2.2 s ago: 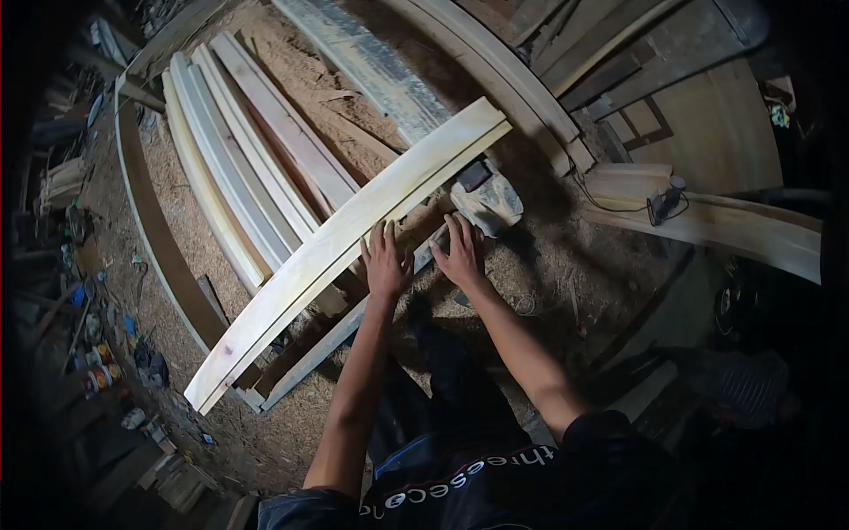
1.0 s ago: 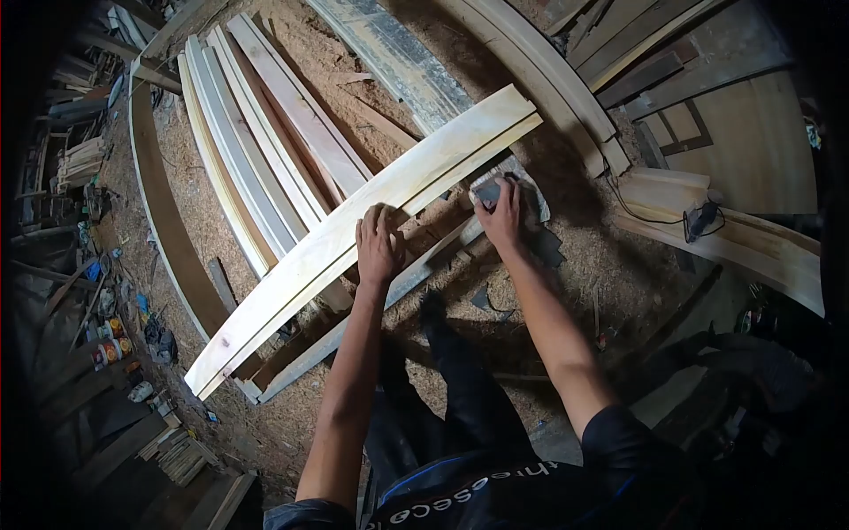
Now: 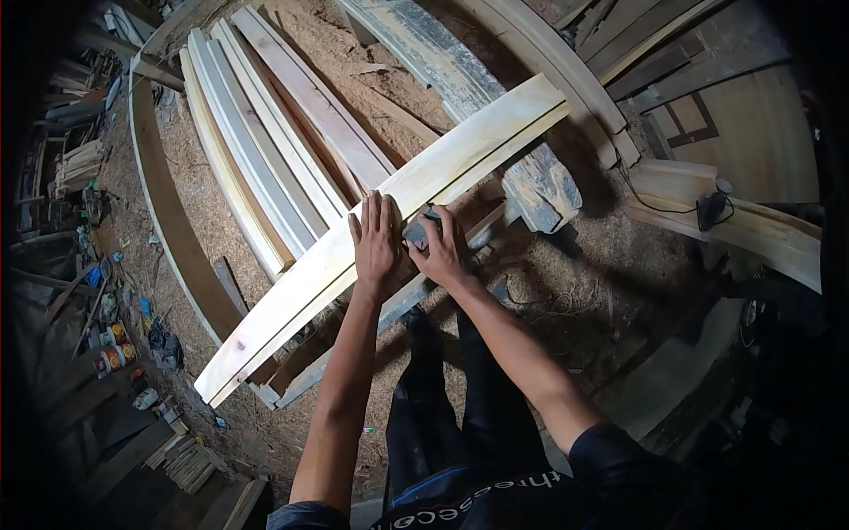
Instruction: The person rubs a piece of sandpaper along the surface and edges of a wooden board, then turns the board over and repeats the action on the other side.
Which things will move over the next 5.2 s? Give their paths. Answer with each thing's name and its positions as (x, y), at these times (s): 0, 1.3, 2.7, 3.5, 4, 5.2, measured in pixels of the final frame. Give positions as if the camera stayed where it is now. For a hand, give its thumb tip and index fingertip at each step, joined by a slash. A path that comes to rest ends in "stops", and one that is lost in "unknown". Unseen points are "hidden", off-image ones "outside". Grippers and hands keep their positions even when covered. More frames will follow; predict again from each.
dark gray sandpaper block: (419, 231) (529, 144) (563, 116) (531, 140) (544, 134) (533, 142)
left hand: (394, 229)/(383, 195) (434, 188)/(424, 156) (470, 162)/(464, 132) (476, 160)/(467, 129) (485, 156)/(476, 125) (478, 152)/(475, 126)
right hand: (413, 242)/(423, 215) (517, 155)/(530, 135) (553, 124)/(565, 107) (517, 155)/(529, 134) (531, 147)/(542, 127) (520, 158)/(530, 138)

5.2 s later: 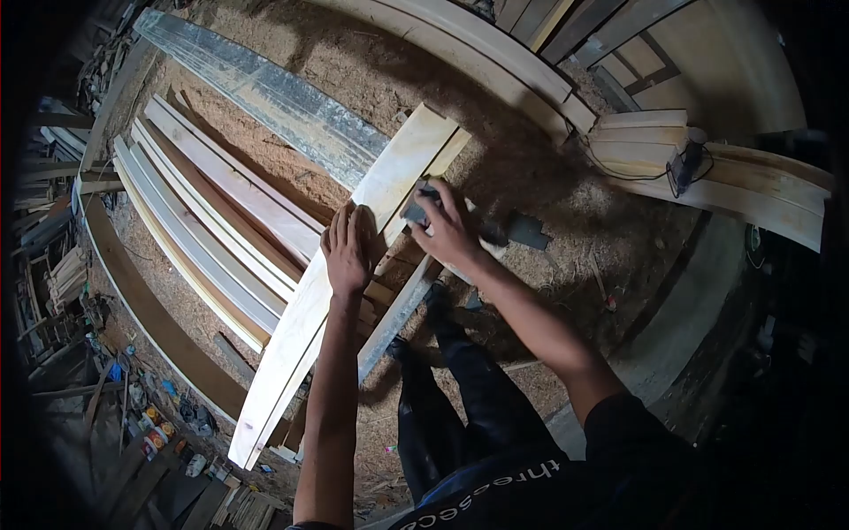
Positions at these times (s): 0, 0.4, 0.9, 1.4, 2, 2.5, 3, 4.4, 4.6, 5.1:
dark gray sandpaper block: (419, 208) (447, 168) (468, 141) (457, 151) (459, 152) (430, 189) (396, 235) (339, 315) (362, 282) (335, 326)
left hand: (367, 235)/(357, 207) (364, 243)/(346, 216) stops
right hand: (415, 224)/(417, 201) (437, 180)/(447, 155) (458, 148)/(471, 127) (451, 162)/(458, 138) (449, 161)/(458, 138) (423, 198)/(430, 177) (388, 247)/(394, 224) (337, 325)/(337, 310) (354, 293)/(357, 276) (334, 337)/(330, 319)

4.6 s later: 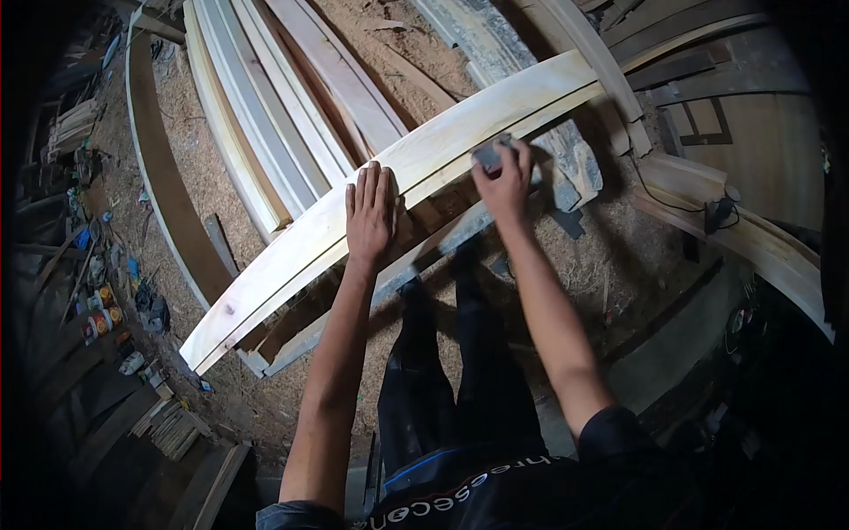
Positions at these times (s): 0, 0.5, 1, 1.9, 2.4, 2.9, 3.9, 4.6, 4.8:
dark gray sandpaper block: (492, 154) (435, 192) (414, 207) (439, 191) (425, 199) (426, 200) (430, 196) (408, 213) (359, 243)
right hand: (475, 164)/(491, 146) (424, 207)/(436, 181) (403, 219)/(414, 196) (423, 199)/(440, 182) (409, 211)/(422, 194) (409, 211)/(423, 191) (414, 205)/(433, 190) (391, 222)/(409, 207) (349, 255)/(359, 235)

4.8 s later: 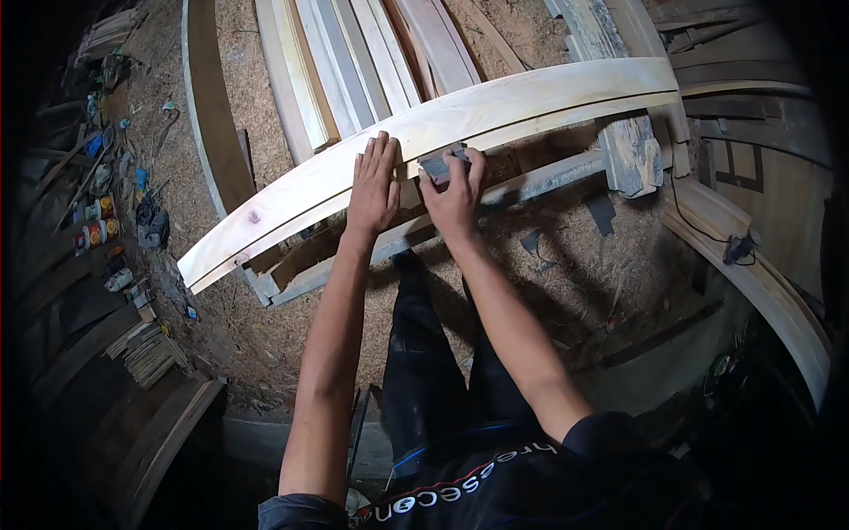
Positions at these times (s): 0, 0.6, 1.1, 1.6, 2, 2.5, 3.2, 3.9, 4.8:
dark gray sandpaper block: (442, 164) (409, 179) (403, 181) (402, 184) (383, 195) (389, 191) (440, 165) (392, 189) (372, 195)
left hand: (392, 180)/(392, 137) (358, 199)/(357, 155) (357, 200)/(356, 155) (355, 202)/(354, 157) (356, 203)/(354, 157) (366, 197)/(354, 158) unknown
right hand: (426, 175)/(445, 156) (396, 191)/(411, 171) (388, 194)/(404, 175) (388, 197)/(402, 177) (376, 204)/(388, 184) (376, 203)/(390, 184) (423, 175)/(440, 158) (377, 201)/(392, 180) (361, 205)/(377, 183)

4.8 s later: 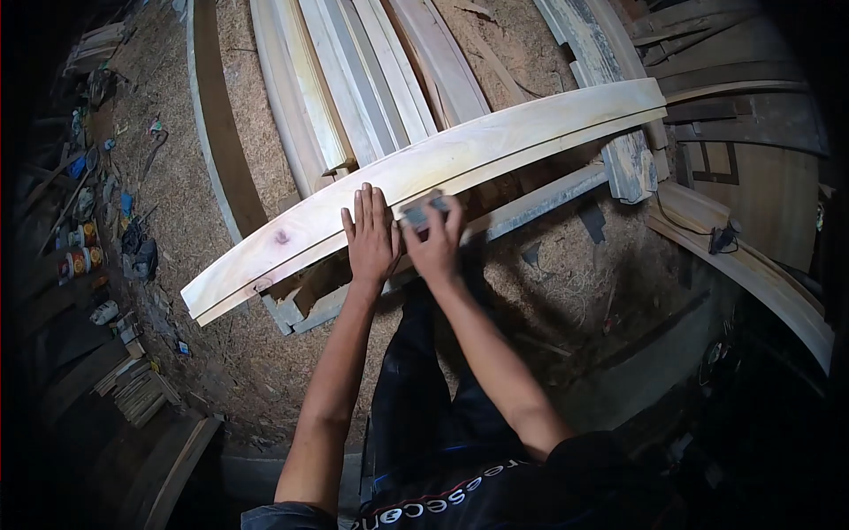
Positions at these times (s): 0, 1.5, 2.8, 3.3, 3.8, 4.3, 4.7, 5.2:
dark gray sandpaper block: (422, 211) (428, 209) (475, 187) (457, 192) (449, 198) (423, 208) (396, 225) (377, 233)
left hand: (394, 221)/(374, 188) (384, 227)/(366, 193) (365, 248)/(340, 213) (359, 255)/(340, 214) (353, 257)/(340, 215) (352, 259)/(341, 217) (350, 259)/(338, 214) (338, 264)/(323, 222)
right hand: (410, 222)/(428, 199) (413, 221)/(427, 201) (458, 194)/(481, 182) (439, 204)/(457, 188) (427, 210)/(445, 193) (407, 216)/(425, 200) (379, 235)/(397, 216) (362, 245)/(375, 226)

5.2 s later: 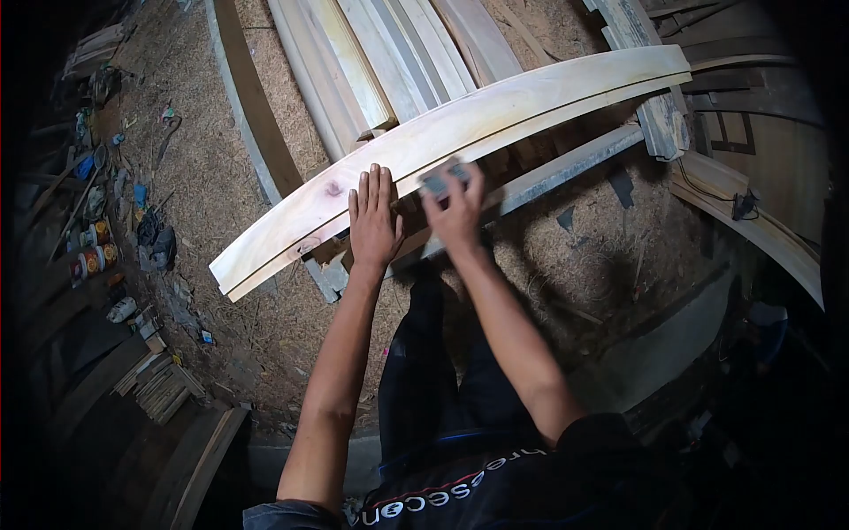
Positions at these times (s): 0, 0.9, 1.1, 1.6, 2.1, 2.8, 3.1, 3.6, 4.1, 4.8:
dark gray sandpaper block: (443, 178) (419, 188) (452, 173) (447, 172) (444, 177) (502, 148) (464, 170) (464, 169) (442, 181) (492, 150)
right hand: (426, 192)/(442, 170) (403, 204)/(417, 180) (435, 181)/(451, 162) (430, 185)/(446, 164) (427, 189)/(442, 169) (484, 156)/(504, 140) (444, 183)/(459, 161) (449, 182)/(463, 160) (425, 196)/(439, 172) (475, 160)/(495, 142)

